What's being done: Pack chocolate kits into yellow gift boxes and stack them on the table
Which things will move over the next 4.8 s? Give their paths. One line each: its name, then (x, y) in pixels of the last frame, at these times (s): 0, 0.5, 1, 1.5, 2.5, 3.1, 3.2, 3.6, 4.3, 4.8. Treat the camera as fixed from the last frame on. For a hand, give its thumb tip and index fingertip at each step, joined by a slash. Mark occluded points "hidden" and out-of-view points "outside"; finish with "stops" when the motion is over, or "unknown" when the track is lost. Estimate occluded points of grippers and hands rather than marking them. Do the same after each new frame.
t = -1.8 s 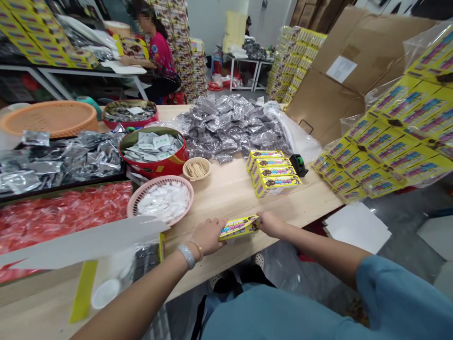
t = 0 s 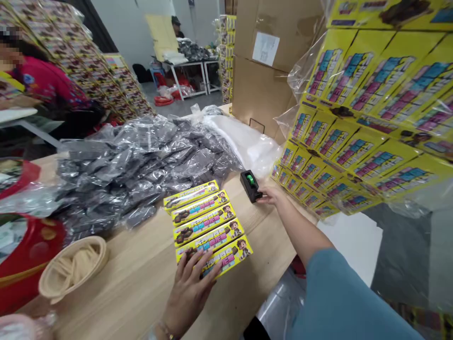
yellow chocolate kit box: (218, 262) (218, 261) (217, 264) (219, 263) (224, 270) stops
left hand: (215, 277)/(224, 265) (216, 277)/(223, 264) (193, 309)/(203, 286) (191, 309)/(204, 282) unknown
right hand: (256, 189)/(258, 191) (242, 252)/(249, 265) (265, 201)/(266, 193) (260, 197)/(260, 198) outside unknown

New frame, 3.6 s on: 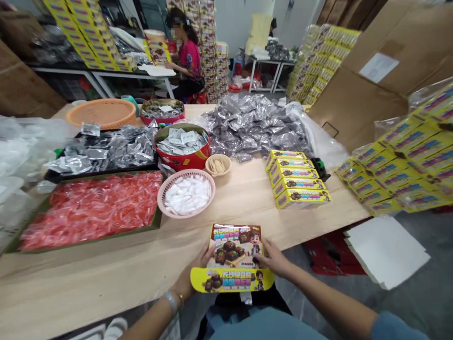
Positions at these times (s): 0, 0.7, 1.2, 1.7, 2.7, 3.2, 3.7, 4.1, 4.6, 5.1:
yellow chocolate kit box: (235, 255) (260, 237) (270, 234) (265, 245) (272, 224) (275, 230) (277, 222) (273, 223) (308, 222) (310, 201)
left hand: (209, 269)/(214, 246) (244, 244)/(247, 221) (243, 244)/(249, 225) (244, 246)/(250, 227) (256, 232)/(253, 217) (259, 231)/(269, 212) (262, 227)/(267, 208) (260, 226)/(273, 221) (295, 226)/(304, 217) (311, 210)/(315, 202)
right hand: (257, 252)/(257, 232) (239, 222)/(233, 227) (240, 235)/(230, 234) (243, 225)/(237, 232) (296, 223)/(292, 227) (297, 235)/(286, 225) (298, 227)/(292, 223) (284, 243)/(281, 216) (334, 200)/(335, 191) (322, 170)/(320, 170)

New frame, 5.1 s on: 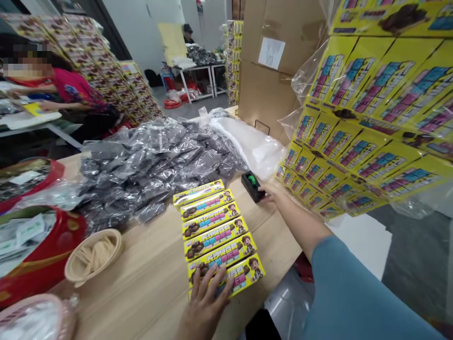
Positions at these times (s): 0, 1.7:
left hand: (230, 300)/(233, 284) (194, 334)/(214, 309)
right hand: (256, 192)/(256, 192) (272, 208)/(273, 210)

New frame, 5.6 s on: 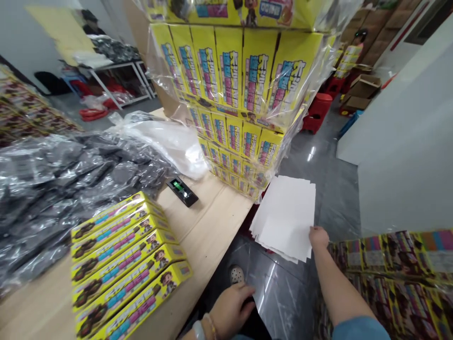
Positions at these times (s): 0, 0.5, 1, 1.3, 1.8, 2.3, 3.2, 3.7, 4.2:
white and yellow cardboard tray sheet: (287, 217) (243, 252) hidden hidden outside outside outside outside outside
left hand: (253, 307)/(260, 300) outside unknown

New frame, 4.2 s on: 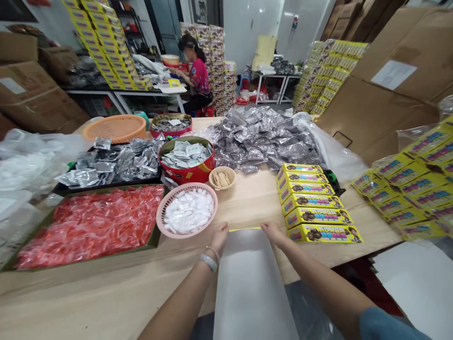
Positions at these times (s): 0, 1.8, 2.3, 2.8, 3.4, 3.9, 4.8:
white and yellow cardboard tray sheet: (251, 288) (255, 305) (251, 299) (250, 282) (251, 284) (254, 288) (255, 246)
right hand: (262, 225)/(263, 234) (288, 258)/(280, 255) (272, 253)/(267, 239) (264, 228)/(264, 219) (269, 219)/(264, 225) (263, 228)/(262, 229) (256, 195)/(257, 190)

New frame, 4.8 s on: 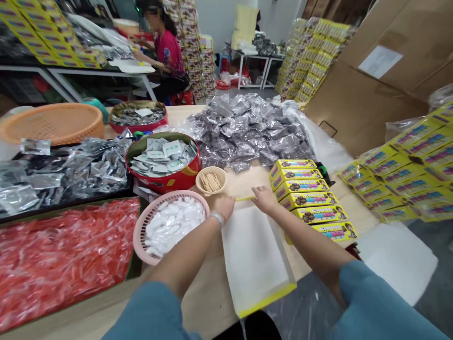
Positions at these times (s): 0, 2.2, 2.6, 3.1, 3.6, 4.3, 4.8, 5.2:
yellow chocolate kit box: (319, 215) (266, 250) (262, 254) (260, 259) (258, 263) stops
yellow chocolate kit box: (331, 233) (276, 278) (272, 280) (271, 288) (267, 295) stops
yellow chocolate kit box: (295, 164) (248, 185) (249, 187) (240, 186) (236, 186) (232, 182) (233, 182) (242, 178)
yellow chocolate kit box: (301, 175) (251, 201) (252, 203) (255, 207) (258, 205) (250, 198) (247, 202) (247, 202)
yellow chocolate kit box: (306, 186) (255, 214) (254, 215) (254, 221) (253, 220) (251, 216) stops
yellow chocolate kit box: (312, 199) (260, 230) (257, 233) (255, 238) (253, 239) (249, 238) stops
left hand: (230, 200)/(232, 200) (278, 296)/(275, 286) (283, 318)/(280, 303) (292, 297)/(309, 280) (303, 306)/(308, 279) (248, 206)/(249, 192) (231, 228)/(217, 217) unknown
right hand: (252, 199)/(252, 192) (253, 183)/(252, 187) (249, 194)/(248, 195) (250, 206)/(243, 177) (251, 199)/(243, 177) (245, 186)/(237, 170) (248, 172)/(248, 162) (279, 201)/(276, 208)

